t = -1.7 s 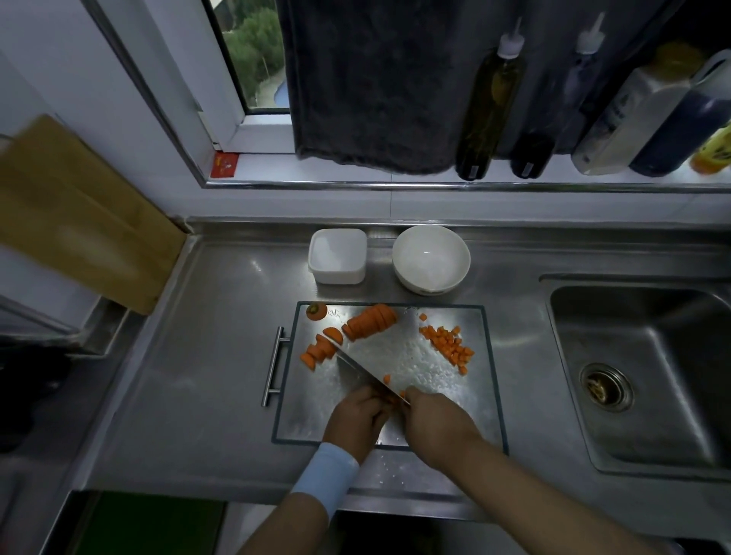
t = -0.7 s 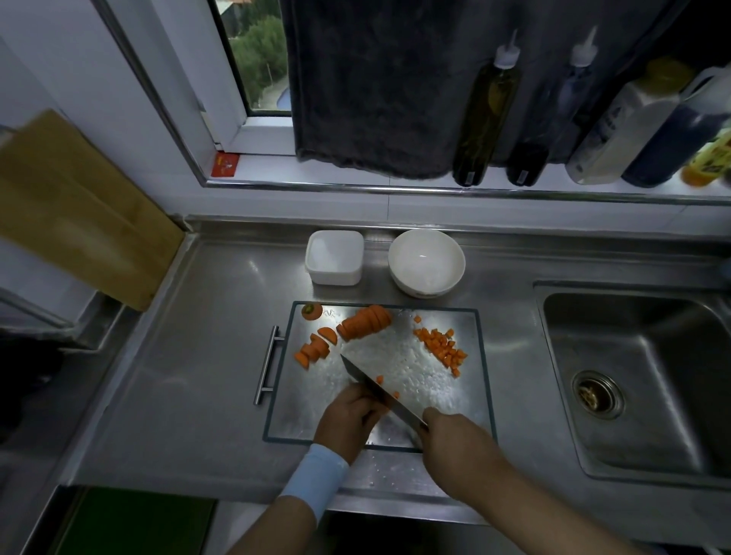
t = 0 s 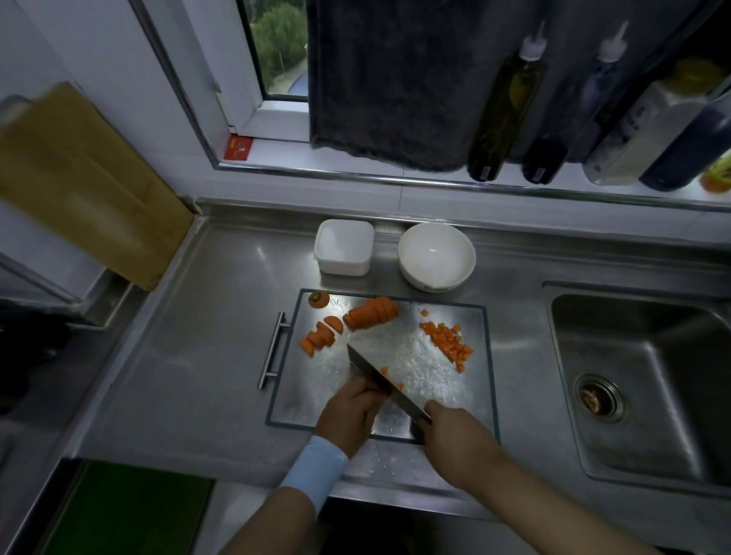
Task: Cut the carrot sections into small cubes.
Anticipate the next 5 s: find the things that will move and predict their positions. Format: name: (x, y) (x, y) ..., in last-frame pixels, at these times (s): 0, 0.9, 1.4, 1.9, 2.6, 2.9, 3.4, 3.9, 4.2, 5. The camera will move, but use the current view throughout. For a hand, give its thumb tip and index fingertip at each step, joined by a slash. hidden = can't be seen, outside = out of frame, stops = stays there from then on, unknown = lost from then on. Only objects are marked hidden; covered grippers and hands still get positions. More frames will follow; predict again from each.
steel kitchen cleaver: (393, 391) (393, 395) (382, 383) (383, 384) (384, 393) (377, 385) (419, 365) (419, 370) (413, 379) (452, 382)
bunch of carrot strips: (383, 391) (384, 391) (385, 390) (385, 392) (388, 386) (389, 384) (400, 370) (405, 374) (429, 372) (449, 353)
left hand: (383, 398)/(388, 395) (381, 399)/(387, 391) (380, 400)/(381, 396) (377, 401)/(380, 401) (375, 403)/(379, 398) (375, 407)/(378, 401) (398, 364)/(397, 356) (403, 380)/(399, 380) (357, 370)/(360, 361) (411, 363)/(436, 371)
right hand: (424, 417)/(426, 431) (430, 428)/(426, 434) (412, 414)/(410, 419) (410, 412)/(410, 421) (418, 428)/(411, 424) (411, 420)/(405, 423) (442, 385)/(446, 398) (444, 393)/(449, 409) (440, 399)/(444, 411) (471, 386)/(468, 370)

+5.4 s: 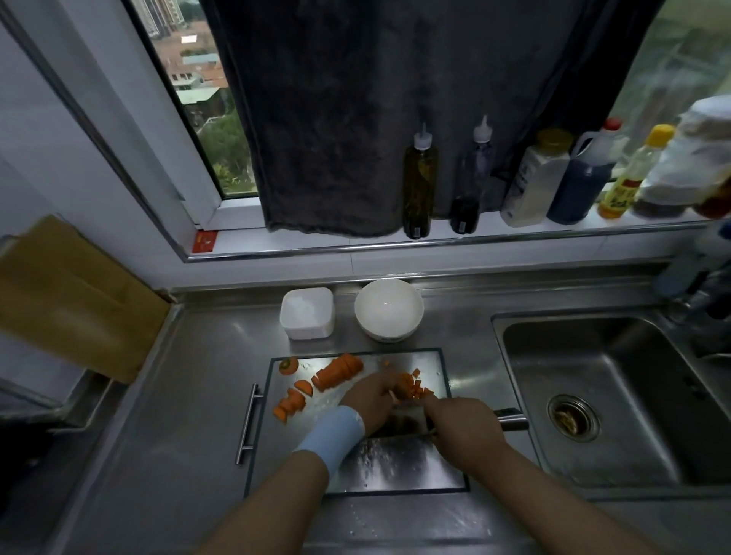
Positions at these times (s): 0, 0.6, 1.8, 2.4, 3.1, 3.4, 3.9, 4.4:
steel kitchen cleaver: (411, 421) (397, 410) (325, 397) (344, 414) (333, 437) (326, 437) (320, 440) (319, 440)
stack of carrot half-slices: (287, 407) hidden (289, 415) (328, 440) (330, 442) stops
left hand: (384, 398)/(409, 396) (312, 388)/(331, 382) (284, 413)/(292, 399) (320, 441)/(325, 438) (321, 453)/(321, 449) (319, 456)/(322, 450) stops
right hand: (432, 420)/(423, 403) (416, 424)/(425, 426) (338, 416)/(350, 425) (361, 432)/(373, 443) (353, 453)/(365, 462) (348, 451)/(355, 455) (351, 467)/(350, 459) (350, 464)/(352, 458)

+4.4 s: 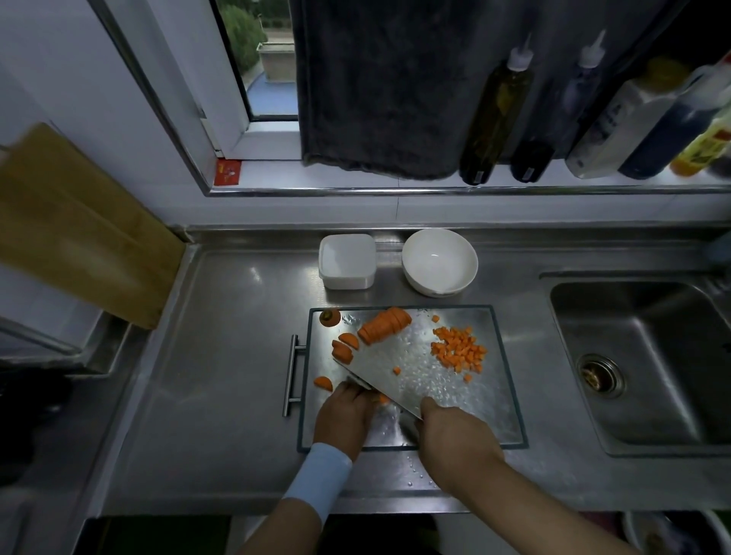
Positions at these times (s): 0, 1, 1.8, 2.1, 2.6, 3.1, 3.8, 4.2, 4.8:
steel kitchen cleaver: (386, 397) (390, 401) (410, 395) (410, 397) (397, 404) (401, 401) (399, 407) (401, 407) (388, 396)
left hand: (374, 415)/(379, 403) (373, 405)/(374, 404) (390, 409)/(390, 403) (386, 416)/(387, 414) (388, 408)/(393, 402) (386, 412)/(391, 408) stops
right hand: (423, 423)/(422, 416) (427, 432)/(426, 434) (437, 415)/(450, 429) (436, 417)/(448, 430) (436, 432)/(437, 425) (441, 433)/(436, 431) (444, 437)/(439, 430) (444, 438)/(437, 432) (428, 425)/(424, 423)

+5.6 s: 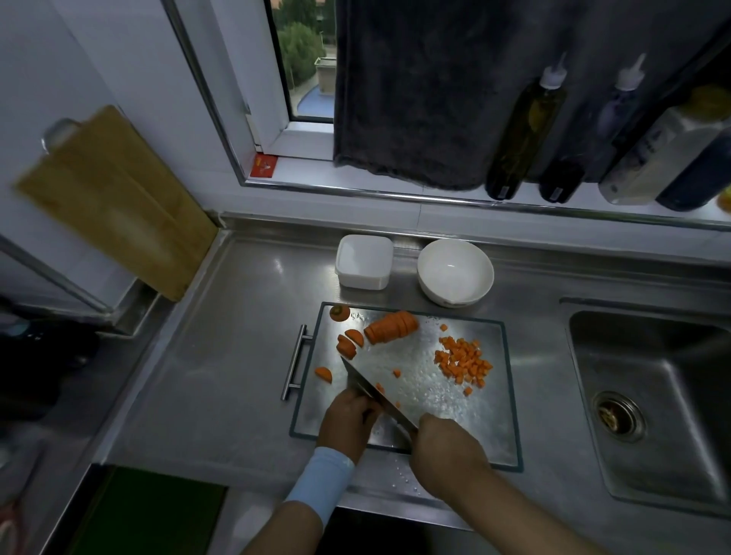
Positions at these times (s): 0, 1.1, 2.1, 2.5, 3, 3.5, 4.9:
steel kitchen cleaver: (386, 404) (390, 407) (437, 382) (461, 378) (467, 388) (459, 378) (387, 382)
stack of carrot half-slices: (380, 397) (379, 405) (422, 384) (441, 374) (459, 362) hidden hidden
carrot half-slice: (323, 374) (323, 374) (323, 374) (323, 374) (323, 374) hidden (362, 390)
left hand: (377, 414)/(378, 413) (373, 412)/(377, 411) (396, 375)/(400, 369) (357, 348)/(373, 344) (441, 365)/(455, 362) (365, 337)/(388, 330) (353, 387)/(359, 387)
right hand: (421, 440)/(418, 435) (425, 443)/(426, 448) (460, 405)/(465, 416) (477, 399)/(484, 396) (494, 390)/(481, 377) (483, 393)/(485, 397) (406, 404)/(416, 420)

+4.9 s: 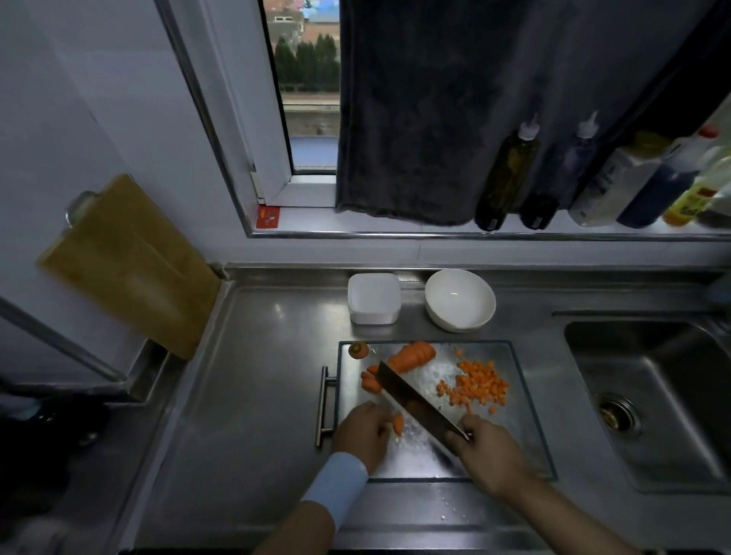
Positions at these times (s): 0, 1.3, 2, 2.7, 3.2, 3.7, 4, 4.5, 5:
steel kitchen cleaver: (426, 413) (430, 438) (411, 423) (448, 422) (451, 425) (443, 430) (439, 438) (426, 430) (439, 440)
carrot half-slice: (396, 425) (409, 432) (406, 437) (416, 429) (420, 433) stops
left hand: (390, 423)/(394, 422) (410, 450)/(413, 440) (407, 444)/(409, 440) (415, 440)/(414, 431) (425, 429)/(426, 423) (416, 447)/(421, 443) (418, 444)/(422, 440) (419, 443)/(419, 445) (416, 443)/(418, 445)
right hand: (448, 432)/(461, 447) (470, 465)/(465, 461) (446, 450)/(442, 449) (473, 440)/(483, 458) (477, 445)/(489, 464) (472, 449)/(483, 464) (470, 453)/(482, 462) (462, 457)/(459, 456) (475, 460)/(481, 467)

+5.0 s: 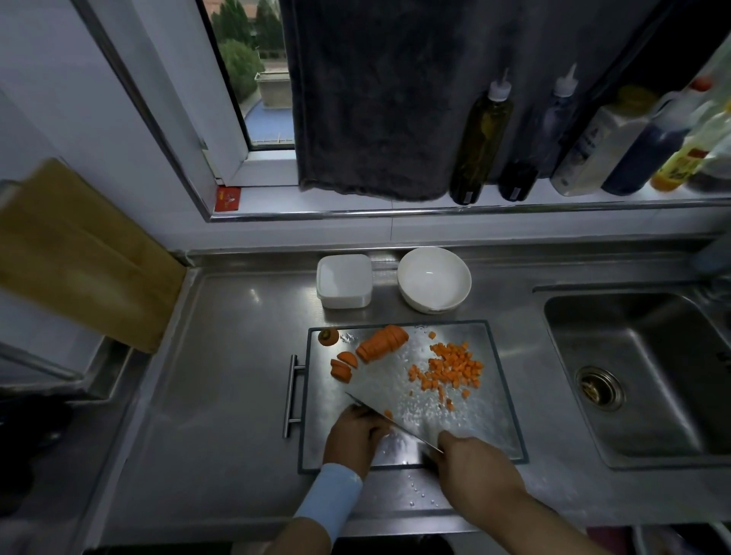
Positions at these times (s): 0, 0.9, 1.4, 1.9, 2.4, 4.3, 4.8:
steel kitchen cleaver: (402, 429) (391, 422) (377, 409) (450, 384) (418, 372) (349, 411) (353, 415)
carrot half-slice: (387, 421) (386, 424) (380, 425) (432, 387) hidden hidden hidden
carrot half-slice: (339, 374) (339, 374) (339, 374) (339, 374) (344, 372) (356, 411) (358, 414)
left hand: (385, 430)/(386, 432) (384, 435)/(384, 436) (383, 433)/(385, 430) (411, 390)/(416, 390) (349, 371)/(356, 366) (352, 425)/(360, 422) (349, 424)/(356, 418)
right hand: (438, 449)/(444, 456) (427, 447)/(431, 454) (406, 425)/(413, 438) (474, 407)/(485, 426) (441, 388)/(447, 405) (376, 428)/(385, 439) (388, 435)/(393, 442)

